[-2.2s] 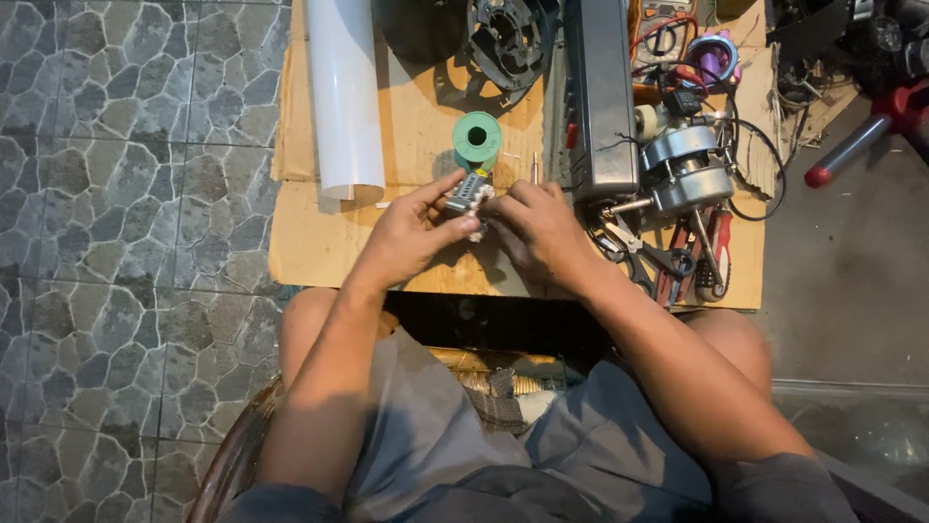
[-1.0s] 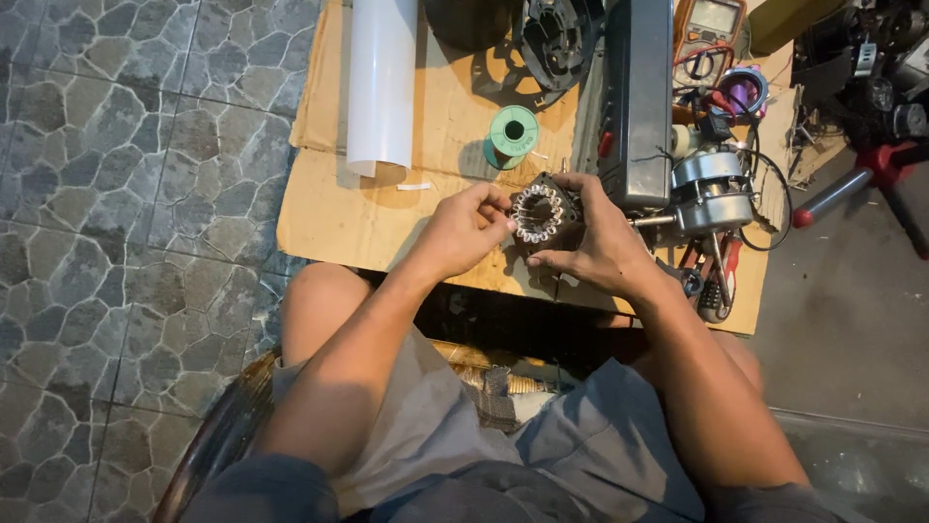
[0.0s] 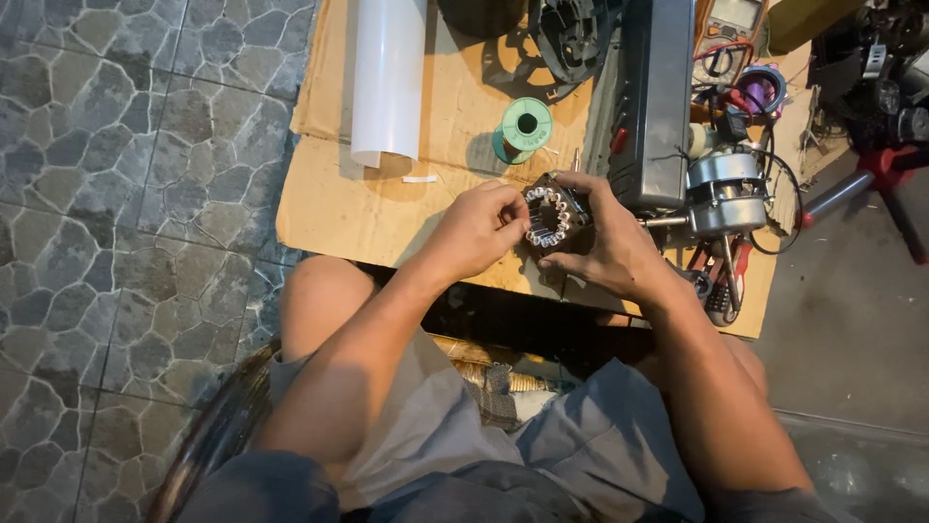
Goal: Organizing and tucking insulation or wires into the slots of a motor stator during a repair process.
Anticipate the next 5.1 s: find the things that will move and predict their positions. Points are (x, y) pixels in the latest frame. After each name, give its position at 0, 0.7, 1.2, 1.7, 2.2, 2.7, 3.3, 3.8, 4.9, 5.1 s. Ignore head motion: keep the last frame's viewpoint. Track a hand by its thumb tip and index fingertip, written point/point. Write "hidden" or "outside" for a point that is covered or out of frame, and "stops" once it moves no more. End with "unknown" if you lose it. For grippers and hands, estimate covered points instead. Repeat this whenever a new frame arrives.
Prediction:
motor stator with white slot insulation: (553, 218) (553, 219) (553, 219) (553, 218) (553, 219) (553, 218) (552, 218) (544, 216) (521, 194) (521, 190)
left hand: (523, 225)/(522, 222) (517, 219)/(512, 226) (514, 221)/(507, 222) (516, 226)/(511, 220) (513, 220)/(512, 220) (512, 213)/(512, 220) (515, 204)/(512, 216) (512, 192)/(503, 189) (544, 197)/(513, 183) (528, 174)/(516, 180)
right hand: (542, 265)/(559, 178) (546, 261)/(563, 177) (542, 261)/(560, 177) (543, 261)/(558, 178) (544, 262)/(559, 179) (542, 261)/(559, 177) (541, 265)/(560, 179) (529, 260)/(551, 174) (501, 235)/(540, 158) (507, 240)/(541, 150)

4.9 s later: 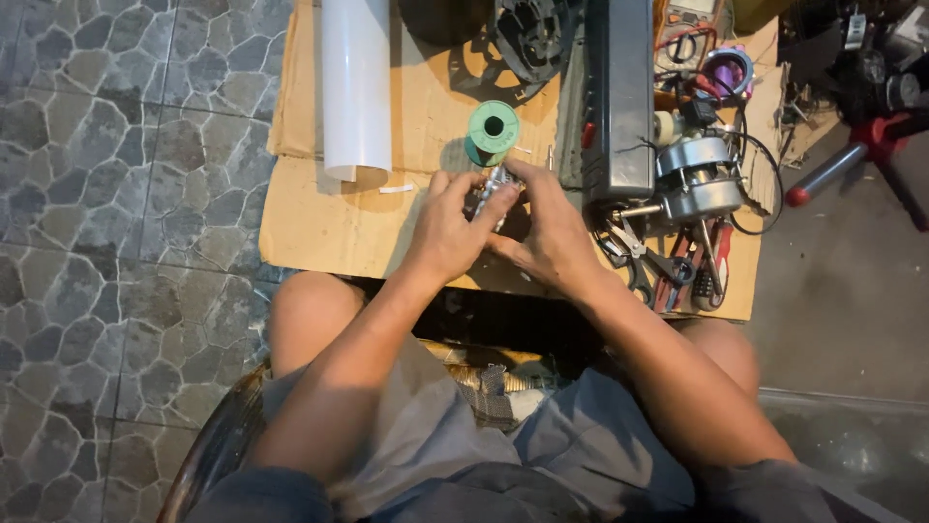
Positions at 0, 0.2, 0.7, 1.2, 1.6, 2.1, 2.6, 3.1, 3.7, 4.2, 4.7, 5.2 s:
motor stator with white slot insulation: (493, 196) (492, 192) (496, 196) (473, 200) stops
thin wooden stick: (550, 158) (550, 158) (550, 158) (550, 158) (527, 189) (517, 222) (492, 208) (489, 206) (490, 205) (489, 204) (519, 226) hidden
left hand: (514, 197)/(486, 186) (496, 176)/(489, 182) (507, 169)/(498, 191) (473, 169)/(460, 198) (470, 148)/(462, 186) (473, 150)/(464, 188) (473, 148)/(464, 187) (471, 151)/(462, 188) (472, 148)/(462, 188) (478, 158)/(460, 192) (472, 157)/(457, 190) (503, 179)/(467, 195)
right hand: (477, 237)/(508, 160) (482, 242)/(506, 152) (518, 202)/(512, 157) (543, 225)/(547, 212) (526, 263)/(547, 219) (537, 243)/(520, 219) (518, 240)/(503, 212) (514, 232)/(500, 211) (514, 229)/(501, 212) (508, 226)/(498, 217) (535, 244)/(536, 226) (506, 226)/(510, 172)

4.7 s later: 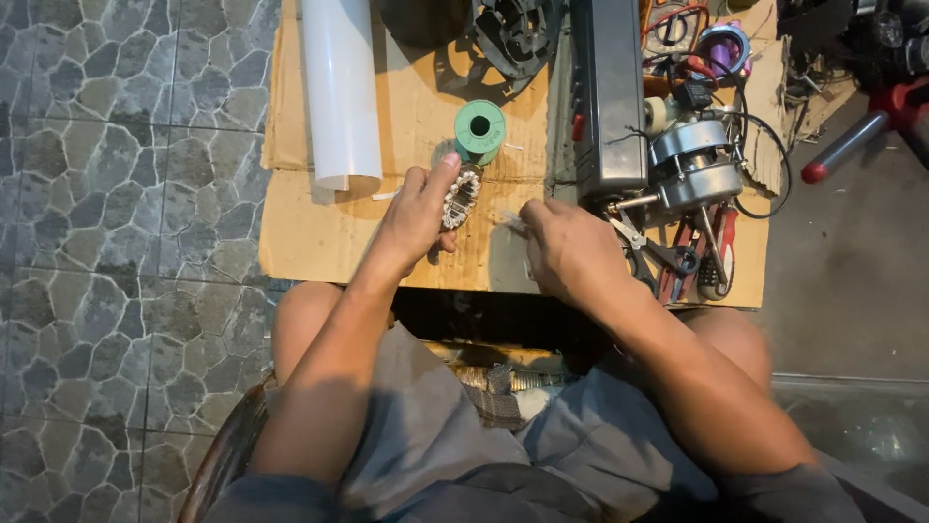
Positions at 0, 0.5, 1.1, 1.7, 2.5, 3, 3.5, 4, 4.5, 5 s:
motor stator with white slot insulation: (457, 200) (458, 198) (487, 211) (483, 214) stops
left hand: (455, 160)/(446, 193) (488, 180)/(456, 198) (453, 195)/(457, 195) (450, 201)/(450, 198) (447, 208)/(451, 197) (449, 202)/(455, 195) (454, 206)/(459, 204) (450, 204)/(457, 198) (454, 203)/(451, 205) (446, 198)/(436, 208)
right hand: (529, 242)/(530, 224) (498, 226)/(497, 172) (480, 259)/(498, 173) (480, 260)/(488, 174) (478, 260)/(486, 175) (478, 262)/(487, 178) (476, 258)/(489, 176) (476, 258)/(487, 174) (471, 263)/(478, 181) (476, 261)/(481, 179)

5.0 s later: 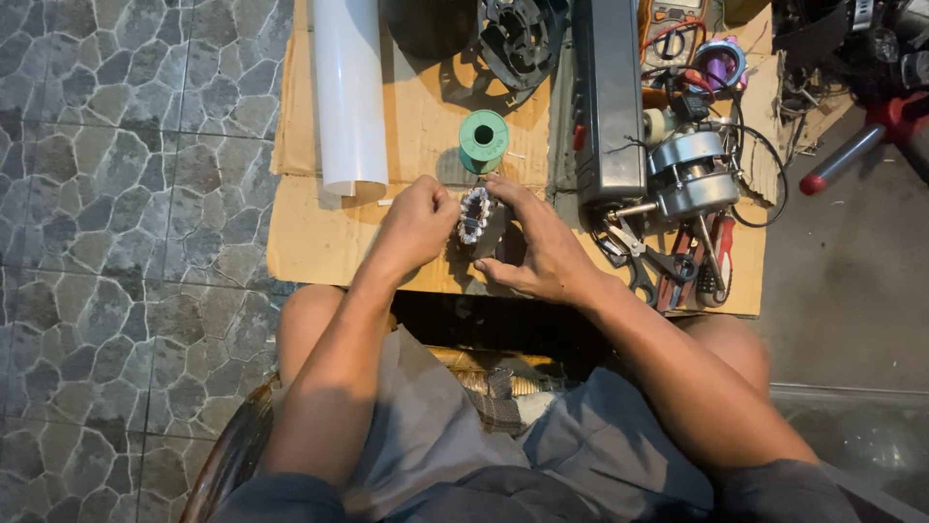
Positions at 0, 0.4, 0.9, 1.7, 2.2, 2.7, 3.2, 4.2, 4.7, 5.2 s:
motor stator with white slot insulation: (482, 222) (482, 220) (479, 216) (485, 213) (483, 200) (482, 197) (479, 198) (475, 198) (486, 194) (486, 194)
small white insulation strip: hidden (443, 189) (460, 207) hidden hidden hidden (450, 189) (451, 188) (496, 192) (509, 196)
left hand: (450, 203)/(440, 214) (432, 189)/(431, 195) (455, 209)/(457, 204) (454, 211)/(466, 206) (487, 199)/(470, 208) (474, 187)/(469, 199) (482, 195)/(464, 216) (440, 199)/(450, 189) (481, 200)/(497, 189) (485, 193)/(494, 179)
right hand: (479, 265)/(485, 185) (479, 265)/(487, 184) (480, 267)/(488, 185) (486, 261)/(493, 179) (493, 235)/(491, 162) (503, 223)/(511, 198) (509, 236)/(499, 229) (473, 237)/(487, 161) (503, 208)/(497, 175) (521, 199)/(517, 196)

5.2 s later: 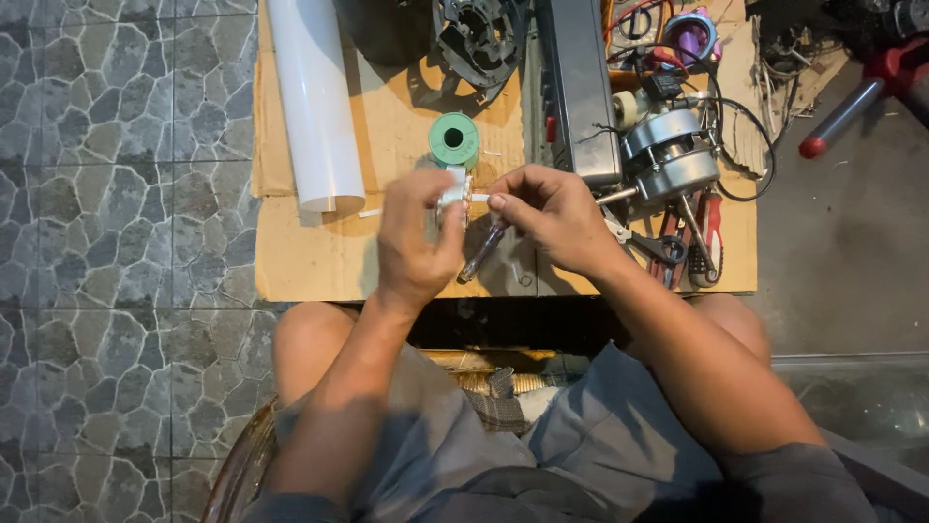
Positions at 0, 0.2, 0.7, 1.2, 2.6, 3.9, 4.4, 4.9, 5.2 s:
motor stator with white slot insulation: (454, 199) (454, 199) (449, 201) (448, 206) (446, 206) (443, 211) stops
small white insulation strip: (480, 198) (478, 208) (470, 213) (468, 213) (467, 217) (464, 219) (459, 217) (455, 223) hidden
left hand: (450, 199)/(458, 184) (455, 195)/(437, 193) (455, 207)/(444, 223) (447, 217)/(433, 235) (446, 218)/(436, 233) (441, 216)/(427, 232) (441, 217)/(424, 235) (441, 213)/(423, 233) (430, 208)/(417, 231)
right hand: (492, 199)/(489, 197) (488, 211)/(489, 207) (479, 219)/(484, 215) (474, 217)/(487, 216) (477, 231)/(490, 228) (473, 229)/(480, 222) (470, 225)/(481, 221) (474, 233)/(467, 226) (487, 219)/(478, 211)

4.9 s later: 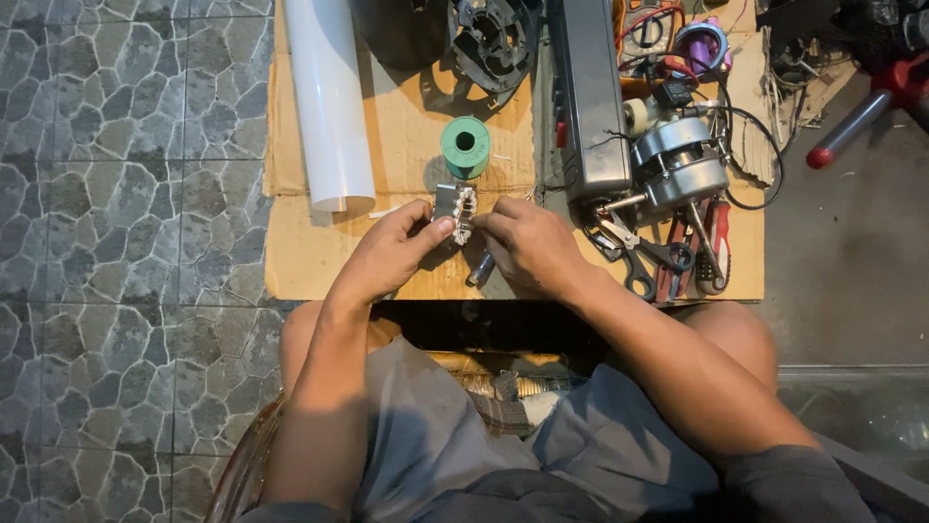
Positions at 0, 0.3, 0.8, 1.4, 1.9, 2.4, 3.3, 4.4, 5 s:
motor stator with white slot insulation: (454, 214) (451, 209) (445, 202) (432, 210) (431, 210) (433, 212) (433, 210) (429, 202) (430, 203)
left hand: (455, 215)/(436, 235) (443, 210)/(429, 232) (461, 216)/(436, 222) (431, 218)/(418, 215) (427, 216)/(416, 211) (430, 217)/(419, 212) (433, 215)/(421, 212) (435, 196)/(419, 183) (433, 196)/(419, 182)
right hand: (486, 236)/(479, 229) (499, 222)/(490, 215) (492, 228)/(492, 222) (482, 251)/(479, 240) (480, 257)/(466, 243) (480, 248)/(470, 235) (480, 243)/(472, 229) (475, 254)/(458, 227) (476, 246)/(465, 231)

